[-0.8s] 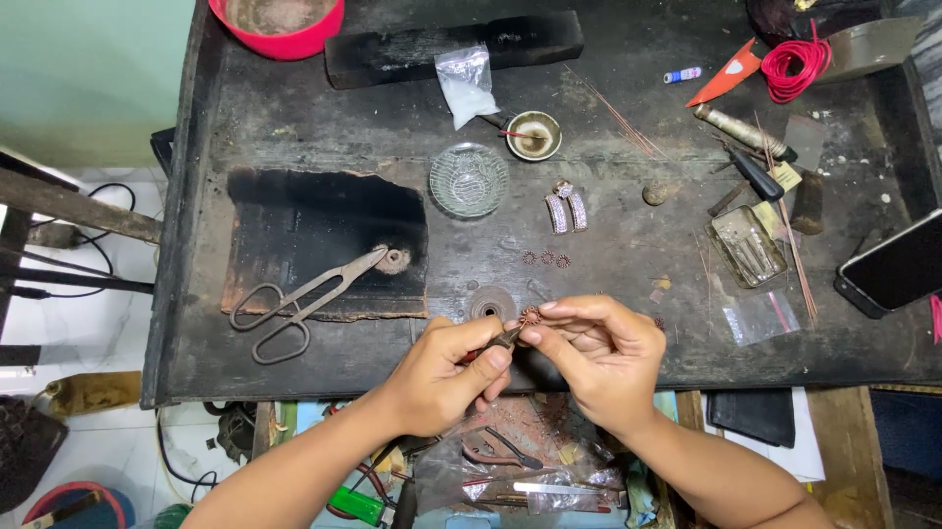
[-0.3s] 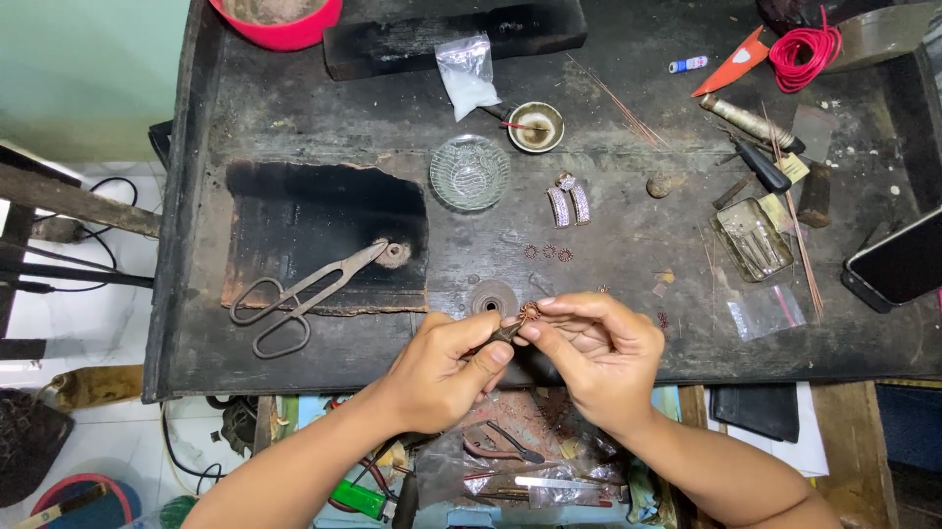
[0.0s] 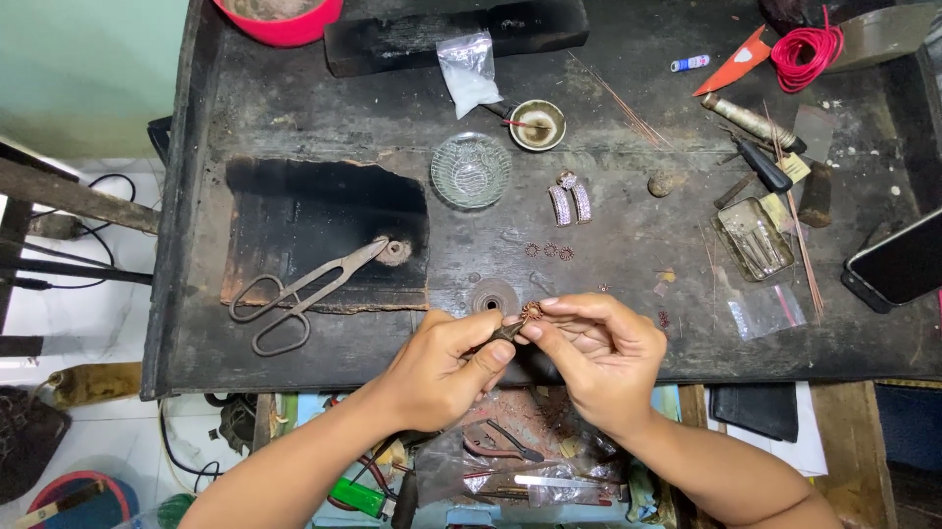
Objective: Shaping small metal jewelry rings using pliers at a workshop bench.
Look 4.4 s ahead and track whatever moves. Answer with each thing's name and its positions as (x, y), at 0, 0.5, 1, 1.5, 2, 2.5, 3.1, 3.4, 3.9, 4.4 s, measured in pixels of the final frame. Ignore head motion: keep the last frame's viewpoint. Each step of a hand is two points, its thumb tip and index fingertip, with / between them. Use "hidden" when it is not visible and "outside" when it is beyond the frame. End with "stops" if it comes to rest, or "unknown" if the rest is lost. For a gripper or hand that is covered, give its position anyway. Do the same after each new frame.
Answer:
small red-handled pliers: (497, 335) (498, 335) (496, 335) (497, 338) (498, 339) (496, 337) (498, 335) (501, 329) (525, 352) (530, 401)
copper coiled wire ring: (531, 312) (530, 311) (527, 310) (529, 316) (528, 319) (528, 318) (527, 317) (544, 292) (577, 245) (565, 268)
left hand: (512, 344)/(488, 376) (511, 345)/(481, 368) (507, 335)/(484, 373) (509, 338)/(489, 378) (510, 341)/(487, 382) (509, 340)/(486, 381) (513, 337)/(492, 378) (513, 333)/(506, 351) (515, 352)/(538, 307) (520, 373)/(527, 347)
right hand: (529, 329)/(547, 310) (530, 328)/(547, 307) (532, 329)/(546, 306) (533, 331)/(546, 311) (530, 330)/(544, 317) (532, 332)/(545, 317) (533, 329)/(546, 311) (548, 302)/(562, 285) (574, 254)/(600, 226) (559, 279)/(573, 259)

